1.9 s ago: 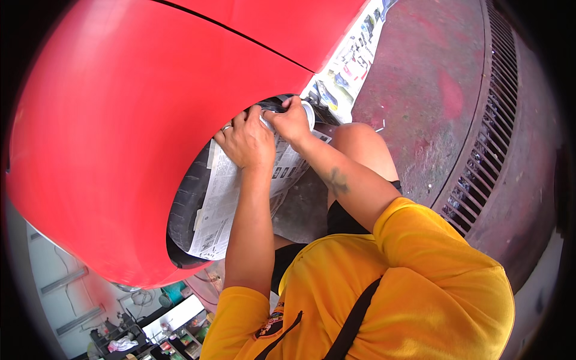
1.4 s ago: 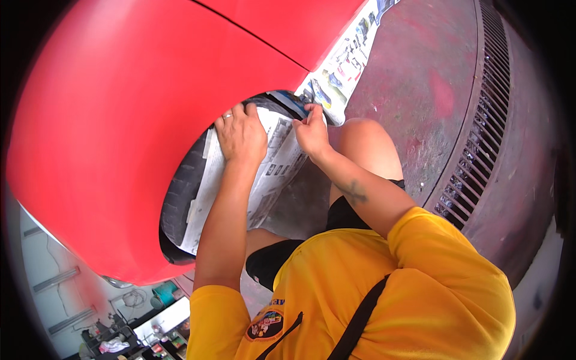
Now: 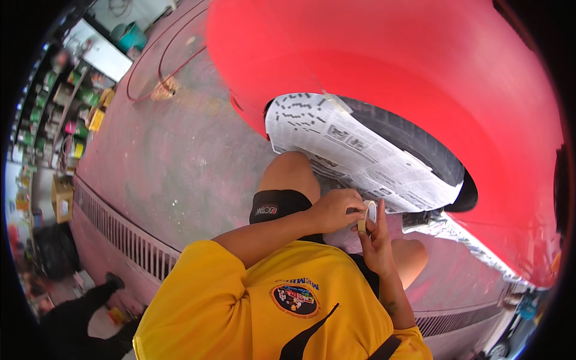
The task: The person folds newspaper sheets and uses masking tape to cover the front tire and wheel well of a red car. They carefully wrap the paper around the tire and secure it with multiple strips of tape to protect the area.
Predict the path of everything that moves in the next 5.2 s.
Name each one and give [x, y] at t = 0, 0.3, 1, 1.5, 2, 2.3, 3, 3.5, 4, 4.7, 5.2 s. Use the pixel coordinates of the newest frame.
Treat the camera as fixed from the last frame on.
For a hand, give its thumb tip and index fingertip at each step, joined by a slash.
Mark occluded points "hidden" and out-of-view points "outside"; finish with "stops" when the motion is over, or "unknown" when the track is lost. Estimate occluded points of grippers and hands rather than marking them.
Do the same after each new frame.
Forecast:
masking tape roll: [367, 217] [348, 209] [385, 208] [367, 186] [348, 150] [338, 133] [325, 140] [299, 145] [305, 135] stops
newspaper sheet with crossword: [360, 155] [360, 155] [360, 155] [360, 155] [362, 140] [362, 134] [371, 132] [366, 138] [370, 141] [377, 140] [377, 143]
strip of masking tape: hidden hidden [330, 179] [353, 175] [299, 148] [291, 130] [307, 116] hidden hidden hidden hidden
left hand: [360, 217]/[359, 210] [344, 205]/[341, 198] [316, 185]/[309, 185] [285, 150]/[279, 147] [303, 106]/[294, 120] [297, 107]/[300, 114] [300, 108]/[298, 104] [296, 113]/[300, 107] [299, 113]/[299, 97] [301, 112]/[294, 98] [301, 113]/[301, 104]
right hand: [361, 234]/[381, 202] [348, 226]/[358, 189] [398, 196]/[399, 194] [361, 184]/[362, 184] [311, 172]/[307, 145] [303, 160]/[300, 129] [293, 158]/[303, 122] [278, 134]/[291, 112] [284, 128]/[306, 106] [288, 122]/[298, 100] [278, 113]/[286, 109]

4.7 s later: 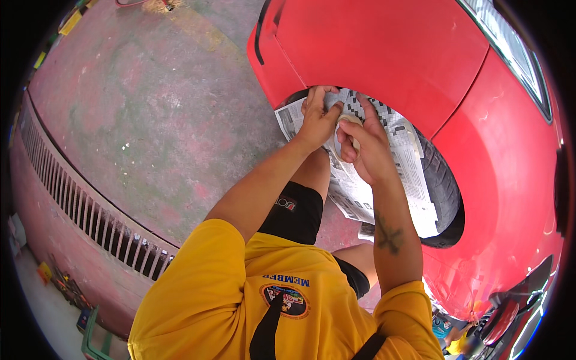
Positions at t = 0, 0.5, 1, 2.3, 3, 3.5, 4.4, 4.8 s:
masking tape roll: [348, 133] [351, 139] [350, 139] hidden [368, 216] [363, 214] [351, 210] [350, 210]
newspaper sheet with crossword: [389, 164] [388, 166] [387, 165] [369, 167] [364, 165] stops
left hand: [339, 106]/[336, 87] [340, 107]/[344, 98] [344, 109]/[347, 87] [335, 113]/[345, 95] [356, 210]/[356, 203] [346, 193]/[346, 185] [339, 227]/[351, 204] [347, 216]/[349, 202]
right hand: [346, 122]/[352, 97] [340, 105]/[335, 99] [337, 102]/[334, 95] [339, 239]/[357, 213] [357, 231]/[360, 217] [351, 230]/[352, 219] [339, 228]/[341, 217] [341, 229]/[342, 218]

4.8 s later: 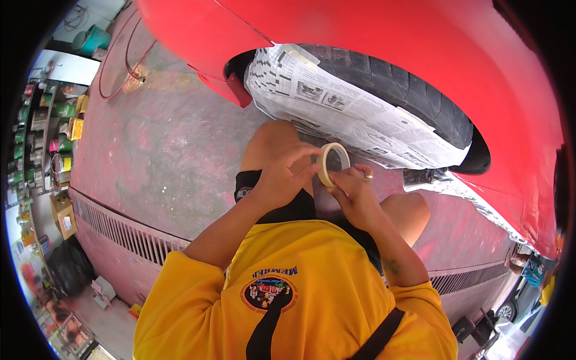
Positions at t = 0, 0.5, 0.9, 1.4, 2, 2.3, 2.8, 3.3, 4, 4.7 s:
masking tape roll: [334, 165] [334, 165] [344, 153] [360, 196] hidden hidden hidden hidden hidden hidden
newspaper sheet with crossword: [347, 112] [347, 112] [347, 112] [347, 112] [344, 101] [346, 101] [347, 99] [356, 99] [341, 98] [346, 98]
strip of masking tape: hidden hidden hidden [263, 110] [269, 100] [272, 99] hidden hidden hidden hidden
left hand: [321, 173]/[316, 158] [315, 172]/[310, 168] [301, 165]/[299, 164] [258, 113]/[258, 102] [265, 100]/[264, 94] [270, 98]/[270, 93] [273, 94]/[274, 91] [285, 88]/[286, 86] [270, 91]/[278, 87] [272, 88]/[289, 87]
right hand: [333, 190]/[327, 178] [334, 192]/[327, 165] [356, 138]/[353, 124] [356, 179]/[359, 175] [355, 198]/[358, 196] [354, 201]/[357, 197] [353, 203]/[357, 200] [351, 207]/[357, 202] [353, 207]/[358, 200] [338, 191]/[338, 181]

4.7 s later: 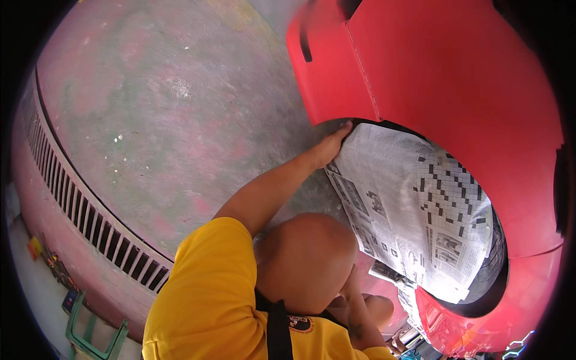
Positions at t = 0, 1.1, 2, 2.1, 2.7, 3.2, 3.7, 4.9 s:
masking tape roll: hidden [328, 195] [325, 204] [327, 214] hidden hidden hidden hidden
strip of masking tape: hidden hidden hidden [316, 211] [353, 144] [351, 126] stops
left hand: [346, 122]/[352, 128] [318, 204]/[320, 192] [314, 208]/[309, 205] [313, 212]/[307, 209] [348, 145]/[342, 141] [350, 124]/[343, 126] [362, 118]/[346, 117] [356, 123]/[347, 124]
right hand: [332, 264]/[335, 253] [319, 210]/[321, 194] [319, 215]/[323, 204] [323, 213]/[327, 204] [309, 243]/[311, 235] [311, 253]/[314, 245] [314, 254]/[317, 246] [316, 263]/[320, 255]

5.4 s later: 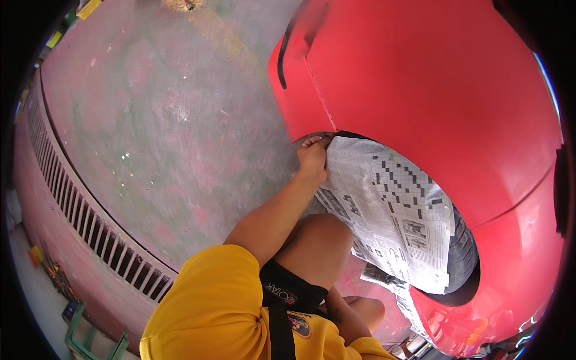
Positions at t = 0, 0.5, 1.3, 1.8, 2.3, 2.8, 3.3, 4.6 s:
masking tape roll: hidden hidden hidden hidden hidden [343, 252] [364, 249] [357, 259]
newspaper sheet with crossword: [392, 209] [395, 207] [397, 206] [394, 208] [383, 207] [377, 206] [386, 219] [386, 219]
left hand: [327, 135]/[322, 135] [331, 134]/[324, 137] [324, 139]/[321, 142] [332, 142]/[338, 137] [331, 134]/[332, 142] [327, 132]/[329, 128] [342, 235]/[345, 224] [350, 251]/[345, 250]
right hand: [306, 261]/[310, 252] [309, 264]/[314, 255] [312, 272]/[317, 263] [310, 269]/[314, 258] [314, 253]/[319, 247] [341, 258]/[349, 244] [350, 272]/[362, 243] [375, 245]/[377, 238]

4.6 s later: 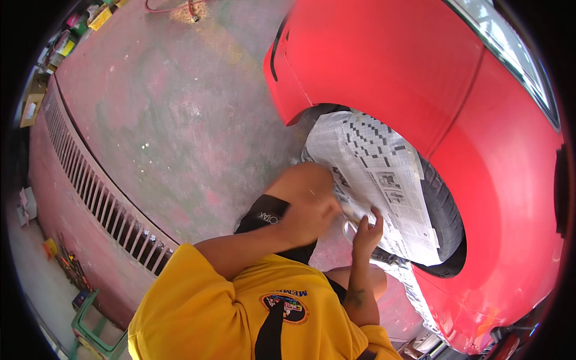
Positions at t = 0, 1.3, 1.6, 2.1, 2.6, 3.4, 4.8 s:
masking tape roll: [352, 230] [322, 264] [321, 262] [348, 234] [375, 244] [386, 262] [380, 260]
newspaper sheet with crossword: [378, 184] [381, 185] [372, 186] [372, 186] [372, 186] [372, 186] [391, 191]
left hand: [335, 209]/[331, 208] [324, 115]/[316, 115] [310, 119]/[312, 120] [301, 114]/[304, 108] [361, 256]/[381, 242] [386, 258]/[395, 253] [409, 269]/[412, 272]
right hand: [368, 216]/[370, 210] [324, 248]/[327, 245] [325, 246]/[327, 243] [341, 242]/[350, 233] [355, 254]/[367, 241] [372, 272]/[378, 266] [386, 256]/[390, 255]

